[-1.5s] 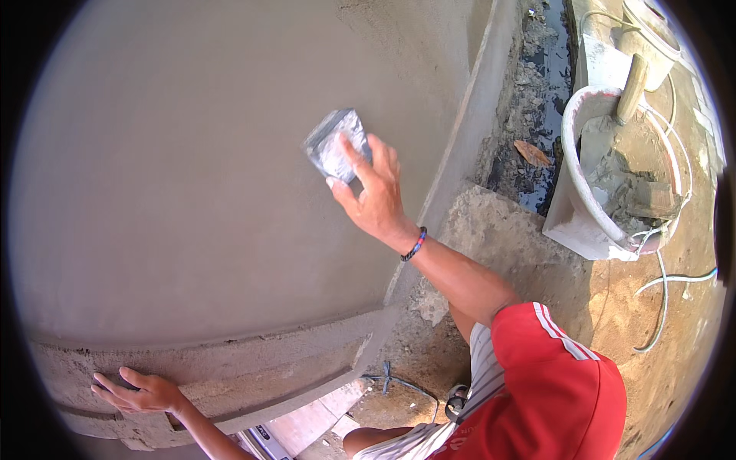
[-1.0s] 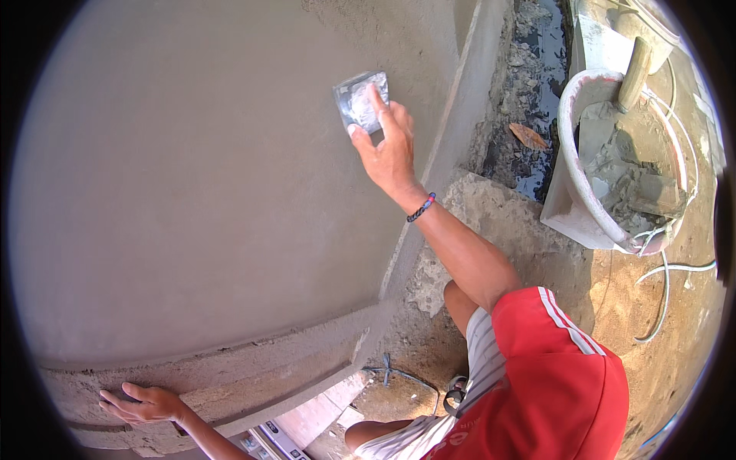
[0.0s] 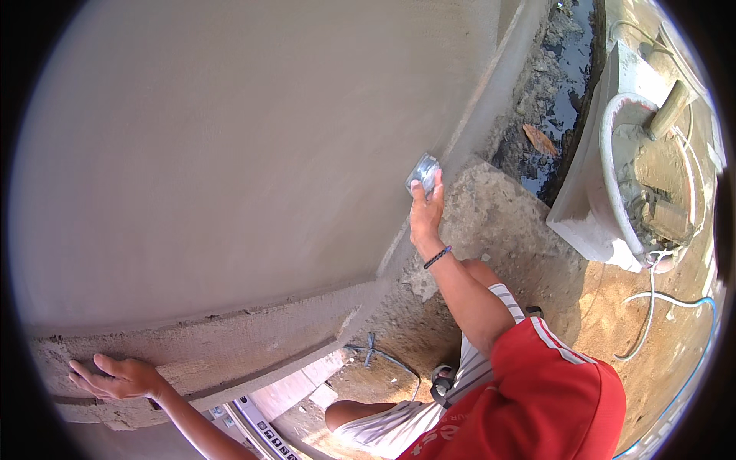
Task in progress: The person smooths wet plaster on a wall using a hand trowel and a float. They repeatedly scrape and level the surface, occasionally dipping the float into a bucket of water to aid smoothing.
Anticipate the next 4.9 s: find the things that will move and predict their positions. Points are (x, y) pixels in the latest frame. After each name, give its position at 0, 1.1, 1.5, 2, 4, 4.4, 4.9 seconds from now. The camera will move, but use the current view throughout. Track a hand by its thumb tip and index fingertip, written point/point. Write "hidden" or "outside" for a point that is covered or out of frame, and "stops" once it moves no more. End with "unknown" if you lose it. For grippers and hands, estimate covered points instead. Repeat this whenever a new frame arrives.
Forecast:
small grey sponge block: (423, 175) (315, 192) (284, 196) (283, 258) (228, 229) (226, 239) (250, 199)
right hand: (411, 186)/(433, 172) (351, 206)/(347, 171) (305, 223)/(282, 194) (309, 260)/(275, 263) (261, 214)/(207, 227) (265, 219)/(209, 247) (281, 191)/(225, 209)

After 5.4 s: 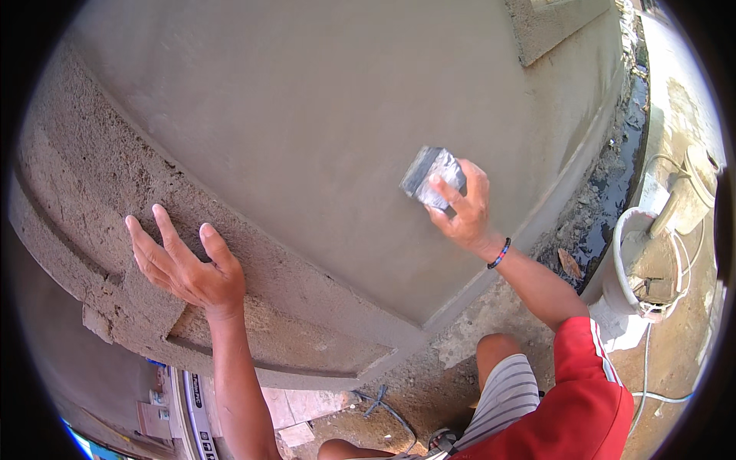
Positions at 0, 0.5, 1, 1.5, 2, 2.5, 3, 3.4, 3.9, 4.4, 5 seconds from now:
small grey sponge block: (432, 178) (462, 85) (501, 99) (513, 144) (496, 199) (517, 170) (465, 231) (530, 281) (527, 281) (517, 289) (522, 296)
left hand: (197, 229)/(155, 204) (191, 233)/(151, 209) (187, 234)/(149, 213) (185, 235)/(147, 212) (185, 232)/(145, 210) (195, 225)/(153, 204) (198, 228)/(157, 208) (199, 233)/(160, 209) (412, 385)/(427, 352) (419, 291)/(434, 254) (414, 284)/(432, 255)
right hand: (427, 202)/(425, 176) (447, 124)/(462, 87) (483, 123)/(506, 95) (491, 162)/(518, 140) (470, 213)/(496, 188) (509, 177)/(531, 163) (451, 255)/(482, 228) (536, 287)/(542, 272) (534, 285)/(531, 276) (527, 298)/(521, 289) (533, 305)/(526, 296)

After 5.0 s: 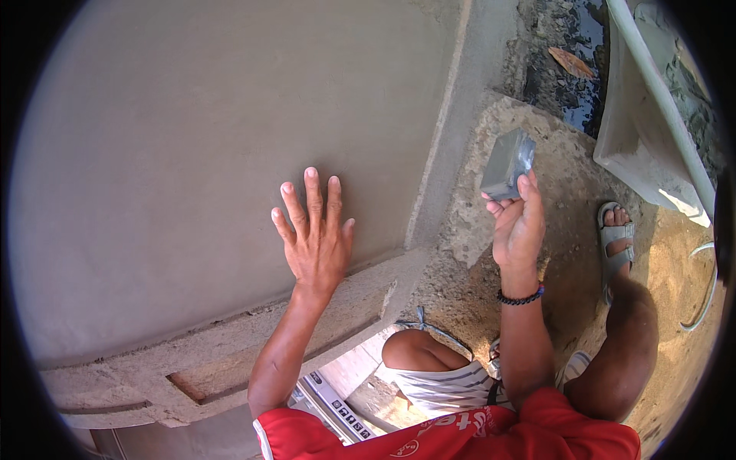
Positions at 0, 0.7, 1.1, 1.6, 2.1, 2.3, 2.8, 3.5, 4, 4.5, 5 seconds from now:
small grey sponge block: (507, 164) (510, 171) (514, 171) (515, 171) (520, 170) (522, 170) (529, 169) (531, 169) (522, 172) (518, 172) (459, 57)
left hand: (346, 223)/(335, 183) (351, 225)/(334, 185) (352, 220)/(334, 183) (352, 219)/(334, 185) (351, 218)/(336, 190) (363, 235)/(359, 220) (435, 294)/(437, 257) (375, 243)/(370, 196) (377, 236)/(374, 196) (402, 304)/(412, 286) (254, 318)/(208, 317)
right hand: (527, 179)/(517, 157) (528, 183)/(519, 164) (531, 183)/(523, 164) (531, 184)/(523, 165) (537, 181)/(527, 164) (538, 179)/(528, 165) (544, 181)/(537, 165) (549, 178)/(539, 165) (539, 179)/(529, 168) (532, 179)/(524, 165) (454, 65)/(477, 52)

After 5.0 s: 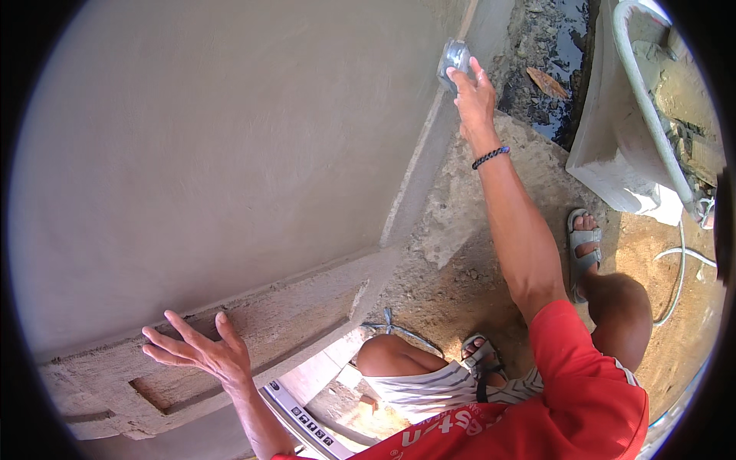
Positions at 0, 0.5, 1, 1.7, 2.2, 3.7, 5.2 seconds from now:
small grey sponge block: (455, 64) (428, 112) (414, 217) (399, 229) (397, 230) (374, 232) (325, 214)
left hand: (227, 315)/(176, 312) (224, 318)/(176, 323) (220, 316)/(178, 317) (224, 315)/(185, 311) (224, 315)/(196, 306) (220, 311)/(201, 301) (221, 311)/(204, 300)
right hand: (452, 70)/(472, 62) (419, 124)/(441, 110) (405, 225)/(428, 203) (394, 242)/(416, 217) (392, 245)/(415, 220) (362, 252)/(396, 220) (325, 248)/(346, 195)

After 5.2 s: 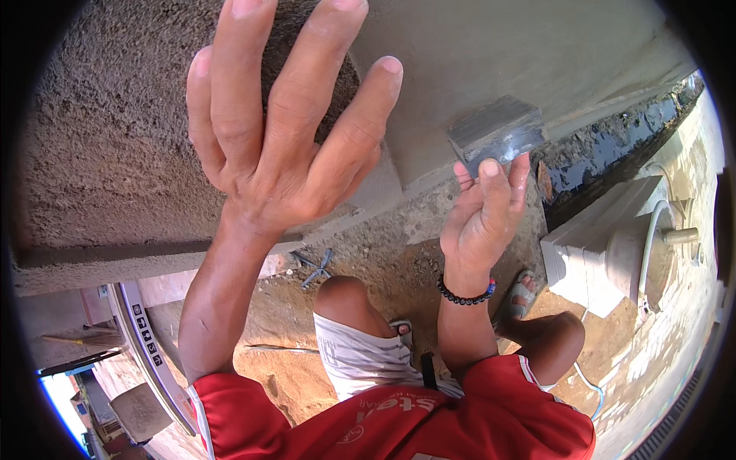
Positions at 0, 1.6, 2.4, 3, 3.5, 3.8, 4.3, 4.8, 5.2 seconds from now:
small grey sponge block: (497, 136) (425, 170) (578, 181) (501, 248) (499, 249) (488, 222) (493, 214) (499, 203) (499, 203)
rectangular plastering float: hidden hidden hidden (654, 299) (654, 299) (654, 299) (654, 299) (653, 267) (655, 268)
left hand: (356, 107)/(391, 68) (345, 99)/(376, 79) (405, 245)/(430, 215) (443, 295)/(448, 271) (455, 284)/(458, 262) (450, 282)/(451, 261) (449, 270)/(442, 268) (466, 359)/(463, 345) (555, 363)/(551, 342)
right hand: (493, 159)/(509, 138) (422, 177)/(441, 174) (584, 218)/(564, 170) (518, 254)/(503, 246) (519, 242)/(507, 246) (495, 205)/(493, 212) (507, 166)/(505, 171) (639, 294)/(641, 286) (648, 296)/(647, 292)

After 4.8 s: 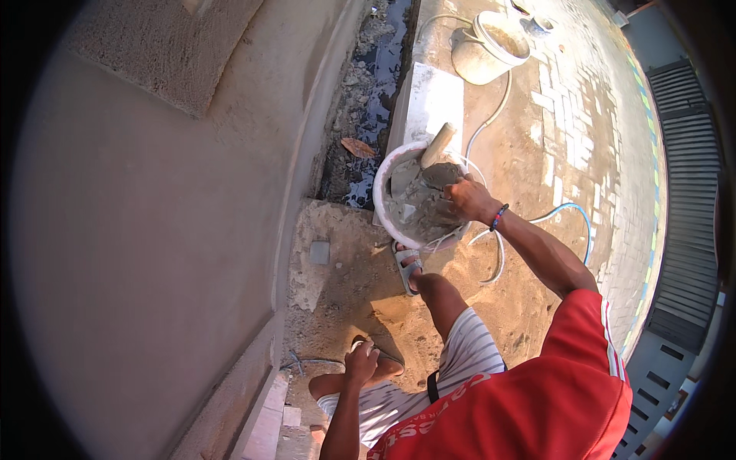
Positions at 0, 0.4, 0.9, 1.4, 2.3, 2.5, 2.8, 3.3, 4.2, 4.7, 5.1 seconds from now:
rectangular plastering float: (444, 177) (445, 179) (452, 253) (372, 317) (377, 334) (377, 333) (385, 328) (383, 304) (395, 451) (409, 415) (416, 371)
wooden-handled trowel: (425, 160) (425, 160) (425, 160) (426, 162) (432, 199) (433, 201) (434, 205) (447, 204) (471, 300) (465, 249) (465, 184)
left hand: (375, 351)/(371, 343) (396, 335)/(389, 323) (441, 273)/(438, 251) (365, 332)/(361, 312) (367, 343)/(368, 327) (366, 341)/(367, 325) (373, 337)/(374, 322) (370, 311)/(373, 296) (349, 430)/(386, 383) (369, 402)/(392, 347) (394, 385)/(401, 337)
right hand: (452, 206)/(450, 197) (456, 206)/(457, 198) (472, 242)/(456, 252) (440, 156)/(430, 145) (450, 204)/(451, 199) (452, 205)/(451, 202) (454, 207)/(451, 204) (491, 200)/(474, 189) (475, 247)/(448, 230) (461, 225)/(442, 201) (508, 201)/(498, 188)

